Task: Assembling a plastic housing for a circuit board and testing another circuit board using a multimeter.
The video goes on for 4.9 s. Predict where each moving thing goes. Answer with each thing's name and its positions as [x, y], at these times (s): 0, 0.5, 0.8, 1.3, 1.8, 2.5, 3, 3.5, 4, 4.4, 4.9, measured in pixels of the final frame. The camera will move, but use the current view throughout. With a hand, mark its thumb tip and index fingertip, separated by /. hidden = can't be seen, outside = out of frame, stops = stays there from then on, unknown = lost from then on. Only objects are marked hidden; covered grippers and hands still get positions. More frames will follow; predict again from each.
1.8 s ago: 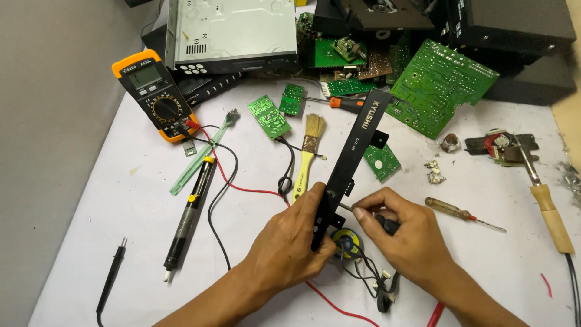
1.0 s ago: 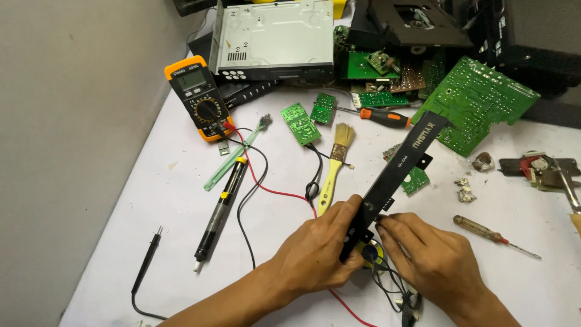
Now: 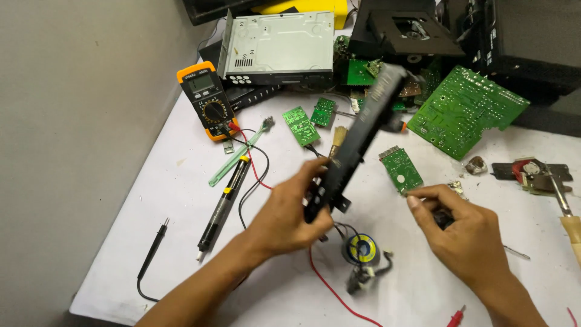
long black plastic housing panel: [356, 144] [180, 64] [154, 71] [193, 154] [198, 164] stops
stubby black screwdriver: [439, 216] [432, 202] [418, 212] [413, 217] [400, 226] [402, 223] [399, 225] [400, 224] [400, 224] [400, 222] [415, 223]
narrow green circuit board with red capacitors: [379, 104] [379, 104] [379, 104] [379, 104] [379, 104] [379, 104] [379, 104] [379, 104] [384, 104] [370, 111] [375, 205]
left hand: [326, 212]/[330, 164] [173, 133]/[163, 87] [137, 139]/[132, 93] [159, 174]/[175, 155] [150, 174]/[155, 148] [268, 162]/[272, 148] [317, 172]/[319, 159] [351, 114]/[356, 102] [352, 110]/[360, 103] [344, 123]/[345, 116] [338, 212]/[351, 201]
right hand: [412, 204]/[410, 197] [415, 198]/[415, 196] [406, 217]/[410, 213] [408, 218]/[409, 217] [396, 230]/[400, 227] [420, 228]/[402, 223] [402, 228]/[404, 226] [403, 227]/[403, 225] [400, 227]/[404, 227] [402, 227]/[403, 226] [414, 230]/[411, 222]

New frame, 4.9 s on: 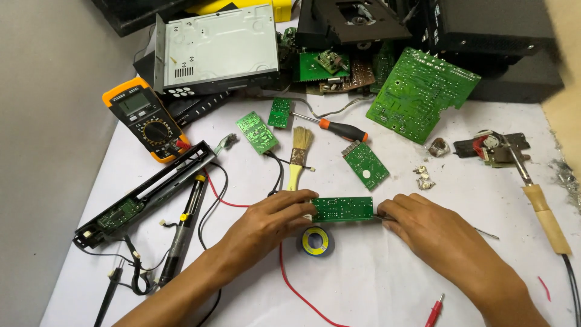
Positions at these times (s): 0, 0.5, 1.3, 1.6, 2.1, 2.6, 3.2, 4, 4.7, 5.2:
stubby black screwdriver: [386, 218] [390, 217] [396, 214] [396, 215] [394, 216] [394, 217] [411, 214] [412, 254] [342, 178] [340, 183]
blue and yellow solder spool: [316, 241] [316, 241] [316, 241] [316, 241] [316, 241] [316, 241] [316, 241] [310, 245] [276, 201] [245, 172]
left hand: [304, 223]/[315, 211] [301, 212]/[304, 209] [304, 226]/[307, 200] [305, 225]/[307, 198] [306, 226]/[309, 198] [306, 227]/[310, 201] [305, 228]/[303, 207] [302, 256]/[321, 237] [274, 208]/[280, 185] [245, 184]/[242, 171]
right hand: [386, 226]/[382, 218] [382, 190]/[365, 193] [366, 220]/[359, 205] [366, 220]/[359, 203] [367, 220]/[361, 205] [367, 220]/[362, 204] [399, 219]/[396, 213] [411, 268]/[406, 254] [341, 183]/[342, 165] [442, 318]/[415, 291]

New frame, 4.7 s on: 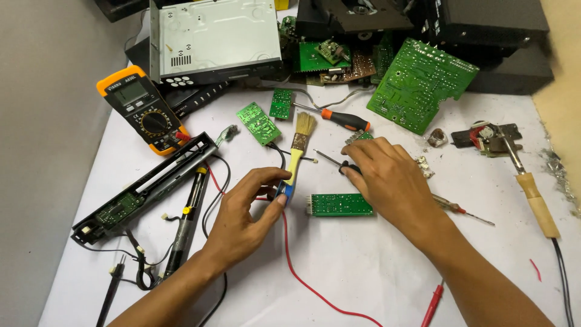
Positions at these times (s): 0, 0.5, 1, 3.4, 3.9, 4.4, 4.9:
blue and yellow solder spool: [284, 191] [249, 163] [253, 168] stops
red multimeter probe: [433, 305] [433, 305] hidden [422, 239] [403, 203] [400, 202] [394, 210]
black multimeter probe: [112, 291] [112, 291] [112, 291] [22, 77] [293, 187] [287, 181] [280, 186]
left hand: [283, 198]/[287, 175] [249, 175]/[246, 162] [168, 226]/[182, 214] [72, 138]/[73, 114] [306, 193]/[291, 185] [305, 189]/[277, 178] [295, 194]/[271, 184]
right hand: [346, 173]/[346, 155] [441, 301]/[415, 277] [435, 299]/[444, 309] [413, 234]/[413, 224] [392, 203]/[387, 193] [388, 203]/[388, 195] [384, 209]/[385, 203]

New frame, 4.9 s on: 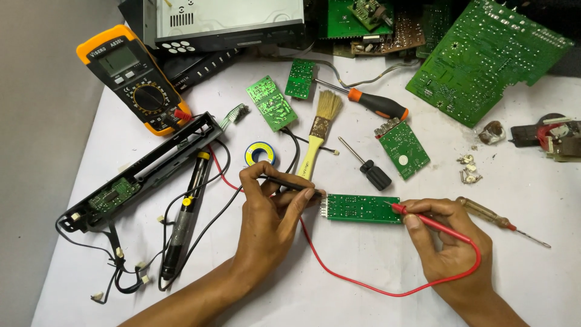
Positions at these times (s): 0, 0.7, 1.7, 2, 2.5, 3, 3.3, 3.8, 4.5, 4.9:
red multimeter probe: [427, 221] [423, 231] [424, 231] [423, 230] [423, 226] [421, 225] [420, 226] [410, 227] [409, 227] [417, 221]
black multimeter probe: [290, 184] [291, 189] [310, 206] stops
left hand: [307, 192]/[280, 180] [309, 200]/[280, 190] [325, 215]/[300, 203] stops
right hand: [412, 216]/[414, 209] [408, 226]/[407, 221] [407, 225]/[405, 219] [407, 224]/[405, 219] [405, 222]/[404, 214] [404, 221]/[401, 213] [404, 221]/[401, 213] [396, 227]/[394, 215] [395, 225]/[393, 213] [404, 221]/[398, 207]

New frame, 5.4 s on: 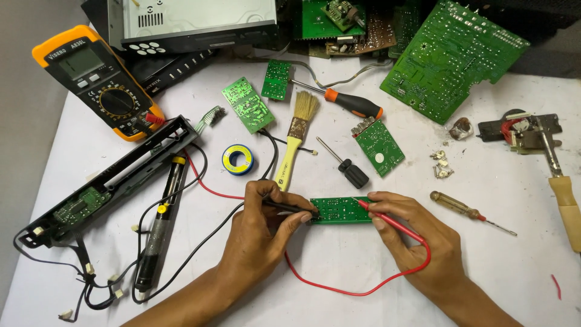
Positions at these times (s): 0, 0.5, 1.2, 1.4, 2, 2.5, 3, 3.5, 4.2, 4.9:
red multimeter probe: [389, 220] [386, 222] [385, 229] [384, 229] [384, 229] [384, 235] [384, 239] [384, 241] [388, 232] [387, 232]
right hand: [376, 218]/[372, 208] [373, 219]/[368, 210] [372, 226]/[367, 218] [373, 225]/[367, 218] [371, 226]/[366, 218] [370, 231]/[366, 227] [370, 233]/[364, 233] [367, 236]/[363, 236] [374, 228]/[367, 225] [373, 228]/[367, 226]

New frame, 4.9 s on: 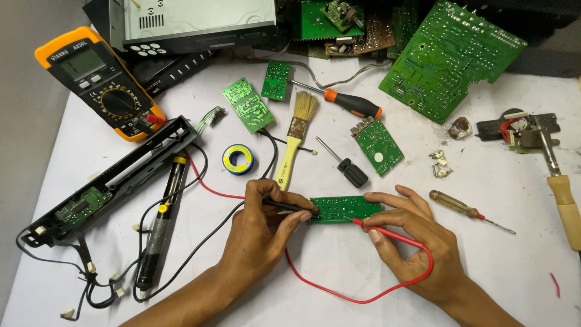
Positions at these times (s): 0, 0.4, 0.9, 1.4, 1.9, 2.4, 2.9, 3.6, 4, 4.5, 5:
red multimeter probe: [386, 232] [386, 232] [399, 232] [399, 232] [397, 230] [398, 231] [388, 227] [385, 226] [377, 223] stops
right hand: [372, 227]/[366, 226] [372, 226]/[367, 226] [385, 225]/[379, 226] [385, 225]/[379, 226] [385, 225]/[379, 226] [385, 224]/[378, 225] [375, 224]/[370, 218] [371, 224]/[366, 217] [367, 223]/[359, 212] stops

